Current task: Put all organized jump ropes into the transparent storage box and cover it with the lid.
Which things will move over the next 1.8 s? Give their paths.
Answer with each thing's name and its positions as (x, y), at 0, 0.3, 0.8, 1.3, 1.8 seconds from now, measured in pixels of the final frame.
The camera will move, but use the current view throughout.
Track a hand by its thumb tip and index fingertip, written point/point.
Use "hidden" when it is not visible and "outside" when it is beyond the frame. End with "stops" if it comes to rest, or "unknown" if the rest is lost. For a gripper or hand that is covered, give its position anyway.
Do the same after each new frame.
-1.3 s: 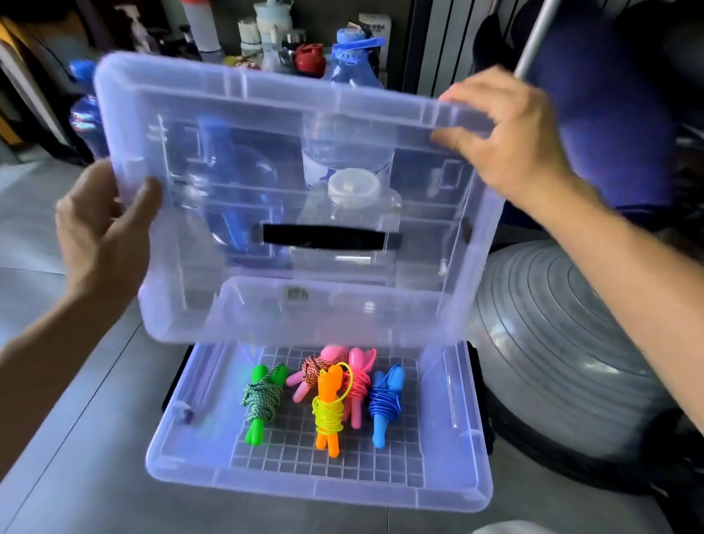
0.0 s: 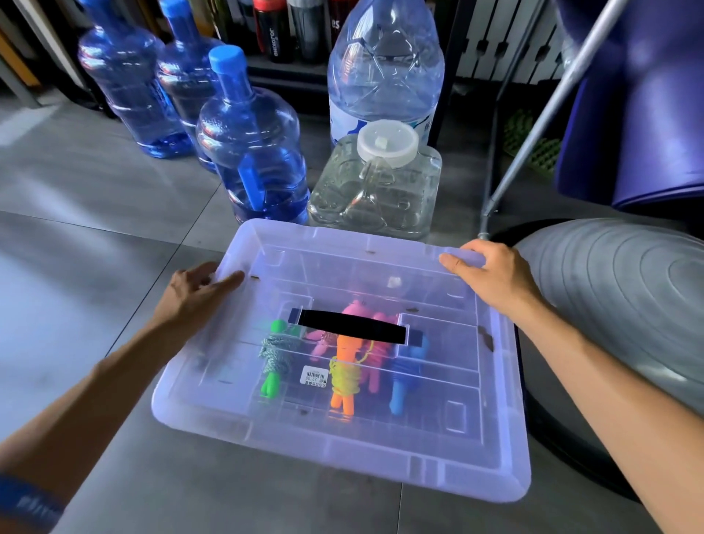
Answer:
left hand: (244, 271)/(234, 278) (236, 299)/(219, 303) (229, 295)/(198, 324) (230, 295)/(198, 322) (248, 302)/(228, 275)
right hand: (443, 256)/(459, 266) (484, 285)/(485, 293) (487, 306)/(521, 287) (485, 330)/(525, 356) (485, 324)/(517, 293)

